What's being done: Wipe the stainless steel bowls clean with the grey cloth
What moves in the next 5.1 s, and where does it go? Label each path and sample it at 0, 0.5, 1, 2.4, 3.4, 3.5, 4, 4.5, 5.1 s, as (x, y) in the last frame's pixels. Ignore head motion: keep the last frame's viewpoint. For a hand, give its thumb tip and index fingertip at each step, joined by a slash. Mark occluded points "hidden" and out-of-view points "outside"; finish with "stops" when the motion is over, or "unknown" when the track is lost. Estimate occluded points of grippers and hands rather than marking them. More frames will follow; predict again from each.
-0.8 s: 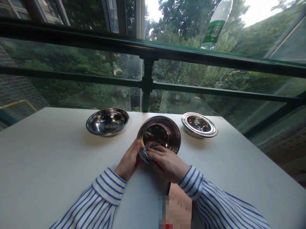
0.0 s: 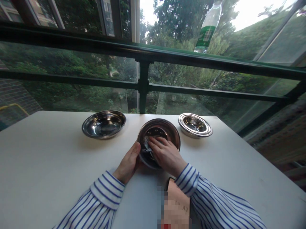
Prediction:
stainless steel bowl: (159, 143) (155, 140) stops
grey cloth: (148, 147) (150, 156) (151, 155) (148, 154) (152, 154) (154, 153) (151, 155) (146, 158) (143, 157)
left hand: (142, 143)/(147, 137) (140, 141)/(145, 134) (139, 141)/(142, 134) (137, 141)/(141, 135) (137, 140)/(143, 137) (137, 140)/(142, 136) (136, 140)/(143, 136) (133, 138)/(141, 135) (140, 143)/(142, 138)
right hand: (151, 152)/(146, 143) (155, 162)/(148, 160) (155, 162)/(149, 156) (152, 162)/(147, 156) (156, 161)/(152, 157) (157, 160)/(153, 156) (155, 165)/(147, 155) (151, 167)/(145, 156) (147, 166)/(143, 156)

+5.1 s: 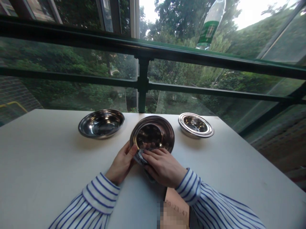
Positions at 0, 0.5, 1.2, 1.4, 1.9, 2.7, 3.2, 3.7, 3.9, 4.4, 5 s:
grey cloth: (142, 158) (142, 159) (152, 155) (141, 159) (141, 160) (145, 160) (146, 160) (150, 155) (140, 161) (145, 161) (164, 169)
right hand: (145, 167)/(141, 157) (149, 167)/(143, 161) (155, 164)/(150, 159) (150, 170)/(141, 159) (148, 171)/(140, 158) (155, 171)/(144, 160) (149, 168)/(139, 155) (152, 165)/(147, 159) (146, 170)/(139, 162) (150, 174)/(143, 161) (174, 196)/(155, 158)

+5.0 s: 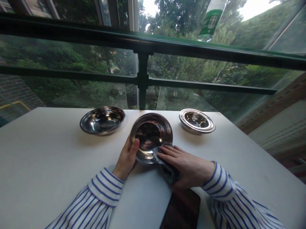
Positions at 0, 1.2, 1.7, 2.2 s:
grey cloth: (165, 164) (155, 150) (145, 152) (143, 151)
left hand: (138, 138)/(141, 130) (136, 136)/(139, 127) (131, 135)/(137, 127) (132, 137)/(138, 132)
right hand: (175, 190)/(156, 154) (161, 158)/(153, 151) (152, 159)/(143, 154) (149, 158)/(141, 151)

